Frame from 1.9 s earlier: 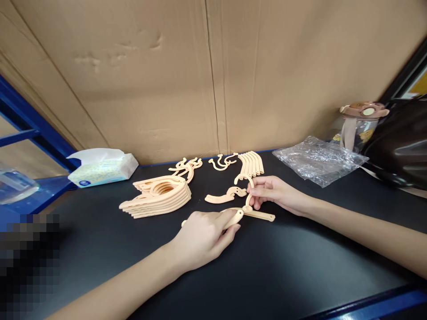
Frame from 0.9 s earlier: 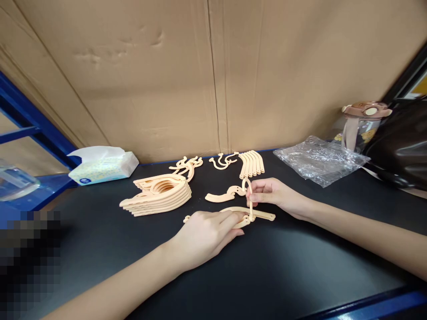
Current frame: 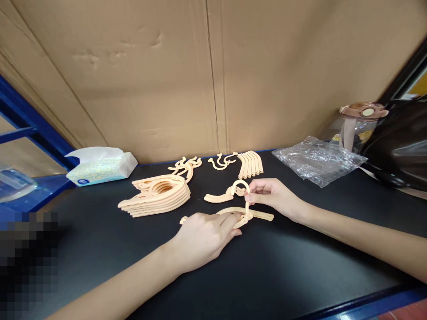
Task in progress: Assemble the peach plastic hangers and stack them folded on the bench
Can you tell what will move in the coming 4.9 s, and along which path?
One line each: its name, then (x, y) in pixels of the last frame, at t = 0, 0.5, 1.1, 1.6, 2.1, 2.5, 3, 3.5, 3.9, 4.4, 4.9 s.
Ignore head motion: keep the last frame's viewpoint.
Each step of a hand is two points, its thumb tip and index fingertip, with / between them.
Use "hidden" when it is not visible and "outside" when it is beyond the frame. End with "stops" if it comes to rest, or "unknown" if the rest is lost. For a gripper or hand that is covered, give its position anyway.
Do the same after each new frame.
peach plastic hanger hook: (247, 188) (248, 187) (250, 186) (250, 187) (251, 187) (249, 187) (250, 187) (249, 188) (231, 185) (225, 179) (221, 176)
long peach hanger arm: (233, 225) (233, 224) (232, 223) (232, 224) (229, 225) (228, 224) (225, 222) (224, 222) (215, 234) (203, 231) (202, 231)
long peach hanger arm: (256, 213) (256, 213) (256, 213) (256, 213) (256, 213) (256, 213) (256, 213) (256, 213) (252, 211) (245, 204) (245, 205)
left hand: (238, 231)/(239, 221) (238, 229)/(236, 220) (237, 226)/(235, 221) (237, 227)/(233, 224) (234, 226)/(238, 211) (232, 225)/(238, 216) (230, 223)/(236, 217) (237, 220)/(236, 219) (238, 210)/(231, 220) (229, 199)/(230, 199) (224, 191)/(235, 195)
right hand: (243, 198)/(249, 201) (244, 197)/(249, 199) (244, 197)/(253, 199) (243, 200)/(254, 202) (243, 200)/(253, 202) (245, 201)/(240, 198) (244, 198)/(236, 193) (245, 202)/(234, 193) (242, 221)/(236, 216) (250, 200)/(233, 201) (243, 210)/(237, 209)

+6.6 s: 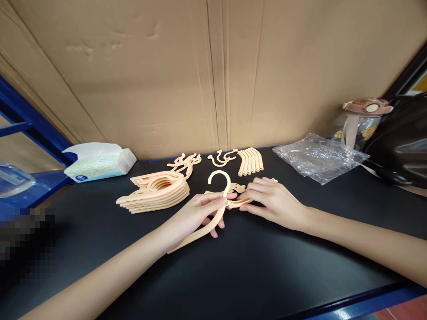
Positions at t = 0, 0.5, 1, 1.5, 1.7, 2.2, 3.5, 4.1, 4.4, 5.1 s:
peach plastic hanger hook: (228, 178) (227, 178) (226, 178) (228, 183) (228, 183) (229, 185) (229, 181) (229, 181) (231, 183) (232, 187)
long peach hanger arm: (246, 202) (244, 203) (244, 204) (244, 208) (244, 209) (243, 212) (245, 209) (245, 208) (246, 207) (246, 213)
left hand: (230, 197)/(237, 197) (230, 197)/(237, 197) (229, 195)/(236, 196) (232, 203)/(239, 207) (233, 204)/(239, 209) (234, 206)/(236, 215) (231, 202)/(239, 207) (231, 204)/(239, 209) (233, 204)/(239, 211) (235, 208)/(234, 223)
right hand: (242, 207)/(240, 203) (241, 208)/(238, 204) (242, 209)/(238, 205) (243, 213)/(242, 207) (244, 213)/(243, 208) (244, 218)/(243, 212) (241, 215)/(242, 210) (241, 212)/(243, 208) (242, 211)/(246, 209) (242, 217)/(247, 212)

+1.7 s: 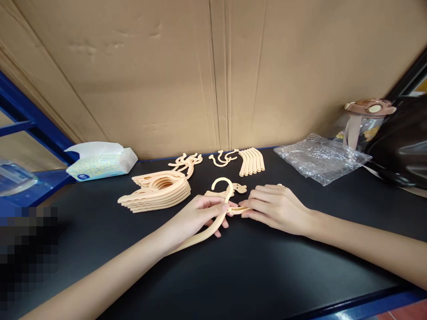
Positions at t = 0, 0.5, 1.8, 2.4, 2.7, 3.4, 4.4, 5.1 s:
long peach hanger arm: (245, 209) (244, 213) (246, 210) (246, 208) (247, 207) (247, 213) stops
left hand: (234, 204)/(241, 209) (235, 206)/(238, 215) (233, 202)/(240, 207) (233, 204)/(241, 209) (235, 204)/(241, 211) (236, 208)/(235, 223) (235, 207)/(239, 215) (236, 207)/(236, 222)
right hand: (245, 213)/(244, 208) (246, 218)/(245, 212) (242, 215)/(243, 210) (242, 212)/(244, 208) (243, 211)/(247, 209) (243, 217)/(248, 213) (243, 221)/(251, 217) (243, 219)/(252, 216)

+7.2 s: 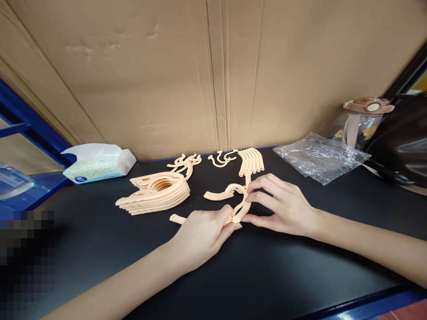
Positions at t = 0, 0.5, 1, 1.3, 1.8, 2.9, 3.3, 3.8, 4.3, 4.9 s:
peach plastic hanger hook: (244, 194) (239, 190) (234, 193) (247, 207) (257, 206) (255, 193) (255, 188) (253, 187) (254, 179) (250, 184)
long peach hanger arm: (180, 220) (181, 219) (244, 229) (252, 222) (256, 219) (244, 210) (243, 210) (244, 209) (244, 203) (243, 212)
long peach hanger arm: (248, 197) (245, 189) (241, 186) (240, 198) (248, 202) (242, 202) (255, 182) (251, 179) (255, 169) (250, 175)
short peach hanger end piece: (225, 194) (225, 194) (225, 194) (225, 194) (230, 190) (225, 195) (225, 194) (224, 189) (230, 213) (230, 212)
left hand: (237, 222)/(225, 230) (238, 228)/(226, 233) (241, 237)/(241, 228) (238, 230)/(243, 223) (225, 207)/(234, 198) (215, 206)/(220, 203) (207, 201)/(219, 193) (204, 202)/(220, 190) (234, 217)/(225, 219) (229, 215)/(225, 224)
right hand: (245, 215)/(249, 203) (244, 218)/(241, 200) (250, 201)/(248, 201) (261, 196)/(255, 200) (265, 192)/(260, 199) (245, 213)/(252, 209) (247, 211)/(251, 210) (249, 212)/(250, 212) (247, 203)/(249, 205) (246, 214)/(243, 209)

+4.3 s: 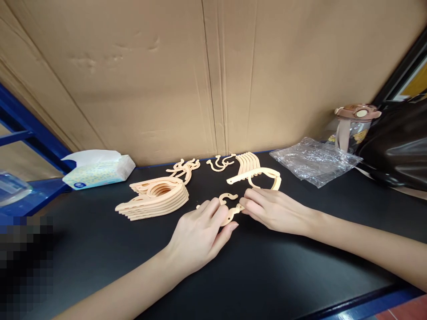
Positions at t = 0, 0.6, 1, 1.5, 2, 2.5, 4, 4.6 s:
peach plastic hanger hook: (251, 183) (247, 188) (245, 190) (245, 193) (245, 196) stops
long peach hanger arm: (242, 207) (241, 216) (242, 220) (242, 222) stops
long peach hanger arm: (252, 173) (247, 179) (246, 180) (245, 183) (246, 187) stops
short peach hanger end piece: (228, 217) (229, 216) (228, 222) (230, 225) (232, 227) (231, 228) hidden hidden
left hand: (232, 221)/(223, 223) (227, 219)/(224, 228) (236, 226)/(226, 226) (236, 228)/(223, 230) (232, 227)/(220, 232) stops
right hand: (245, 207)/(246, 209) (243, 217)/(241, 213) (243, 223)/(242, 217) (245, 228)/(238, 218) (245, 228)/(241, 223) (244, 228)/(239, 222) (242, 229)/(242, 229) (242, 230)/(241, 228)

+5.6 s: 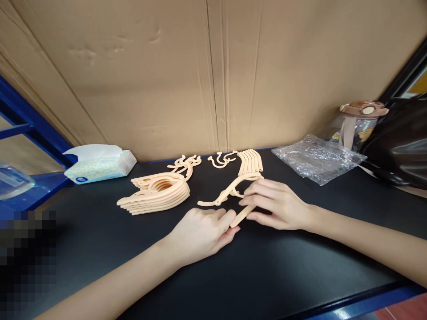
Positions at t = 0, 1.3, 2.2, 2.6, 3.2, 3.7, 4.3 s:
peach plastic hanger hook: (236, 192) (245, 179) (240, 182) (239, 184) (239, 185) (237, 199) (233, 206)
long peach hanger arm: (245, 212) (256, 213) (250, 218) (250, 218) (252, 217) (246, 215) (243, 227)
long peach hanger arm: (236, 181) (242, 170) (241, 173) (240, 175) (239, 177) (240, 191) (238, 197)
short peach hanger end piece: hidden (232, 189) (244, 203) (251, 208) (242, 208) (235, 208) (256, 217)
left hand: (235, 225)/(227, 228) (224, 217)/(239, 215) (235, 228)/(242, 217) (234, 229)/(246, 224) (232, 228)/(247, 226) (227, 211)/(236, 207) (231, 212)/(225, 212)
right hand: (248, 215)/(242, 207) (252, 178)/(246, 183) (253, 183)/(241, 184) (252, 185)/(241, 186) (252, 187)/(240, 189) (248, 201)/(240, 204) (249, 234)/(238, 213)

